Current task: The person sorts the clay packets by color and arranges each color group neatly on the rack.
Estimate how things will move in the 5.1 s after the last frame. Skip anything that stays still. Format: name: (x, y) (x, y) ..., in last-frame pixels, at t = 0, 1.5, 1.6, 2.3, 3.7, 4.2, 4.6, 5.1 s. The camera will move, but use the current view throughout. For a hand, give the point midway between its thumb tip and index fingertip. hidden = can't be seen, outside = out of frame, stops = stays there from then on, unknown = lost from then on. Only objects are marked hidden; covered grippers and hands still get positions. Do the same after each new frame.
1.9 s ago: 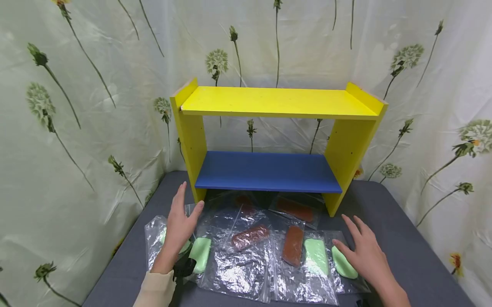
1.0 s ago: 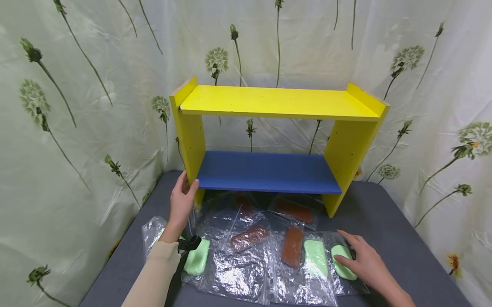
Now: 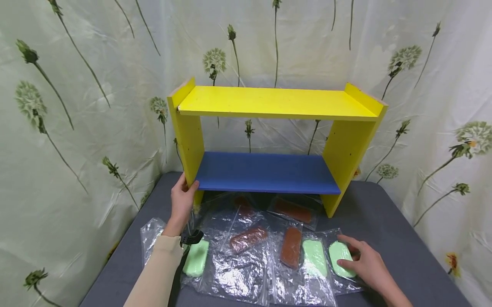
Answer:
green clay packet: (341, 259) (334, 231) (333, 227) (322, 195) (311, 164) (310, 166) stops
right hand: (336, 252) (334, 221) (333, 217) (327, 189) (317, 159) (313, 160) (313, 163) (314, 168)

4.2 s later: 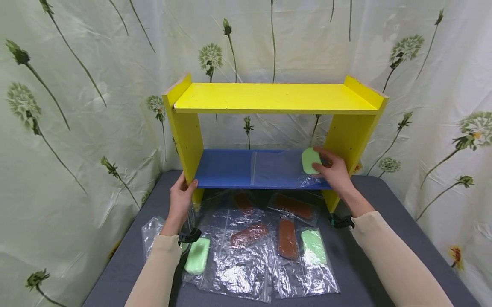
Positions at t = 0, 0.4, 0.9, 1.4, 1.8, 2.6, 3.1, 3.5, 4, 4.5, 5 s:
green clay packet: (310, 162) (311, 164) (312, 165) (314, 164) (315, 165) stops
right hand: (313, 156) (313, 159) (314, 165) (312, 169) (315, 167) (321, 187) (317, 212) (310, 228) (307, 241) stops

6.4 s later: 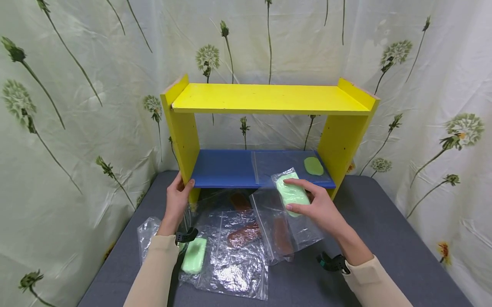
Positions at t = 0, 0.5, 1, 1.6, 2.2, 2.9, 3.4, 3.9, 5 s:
green clay packet: (292, 194) (288, 168) (288, 154) (286, 159) (284, 161) (281, 162) (283, 163) stops
left hand: (187, 173) (187, 173) (187, 173) (187, 173) (186, 174) (186, 173) (187, 173) (185, 175) (194, 214)
right hand: (285, 195) (280, 166) (281, 149) (279, 155) (278, 159) (278, 160) (278, 159) (282, 160) (341, 164)

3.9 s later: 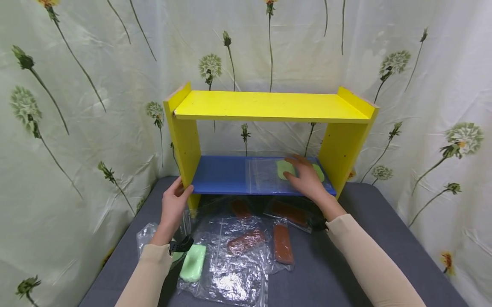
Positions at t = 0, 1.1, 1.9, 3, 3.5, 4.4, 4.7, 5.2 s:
green clay packet: (193, 263) (193, 263) (195, 262) (197, 258) (200, 251) (216, 229) (230, 215) (232, 179)
left hand: (186, 180) (194, 220) (201, 255) (197, 251) (197, 244) (213, 231) (225, 218) (225, 182)
right hand: (283, 166) (341, 171) (343, 175) (340, 179) stops

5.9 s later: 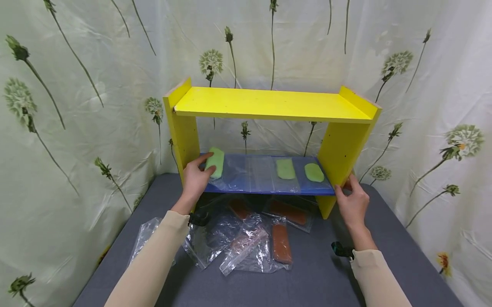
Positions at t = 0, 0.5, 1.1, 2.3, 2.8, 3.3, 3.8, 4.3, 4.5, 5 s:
green clay packet: (215, 163) (213, 169) (211, 165) (209, 168) stops
green clay packet: (148, 236) (148, 236) (148, 236) (148, 236) (148, 236) (148, 236) (148, 236) (164, 251) (165, 250) (170, 242)
left hand: (212, 160) (211, 165) (214, 169) (212, 175) (200, 185) (174, 198) (168, 227) (166, 238) (168, 237) (170, 236)

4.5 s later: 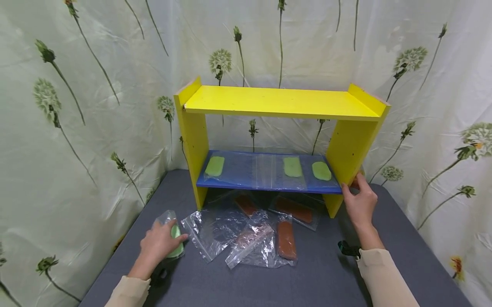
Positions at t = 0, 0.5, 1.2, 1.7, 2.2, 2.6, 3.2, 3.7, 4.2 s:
green clay packet: (175, 241) (179, 234) (170, 223) (169, 224) (168, 222) (172, 216) (191, 211) (215, 201) (231, 186)
left hand: (177, 229) (179, 228) (167, 223) (161, 226) (161, 225) (167, 217) (187, 206) (217, 202) (231, 185)

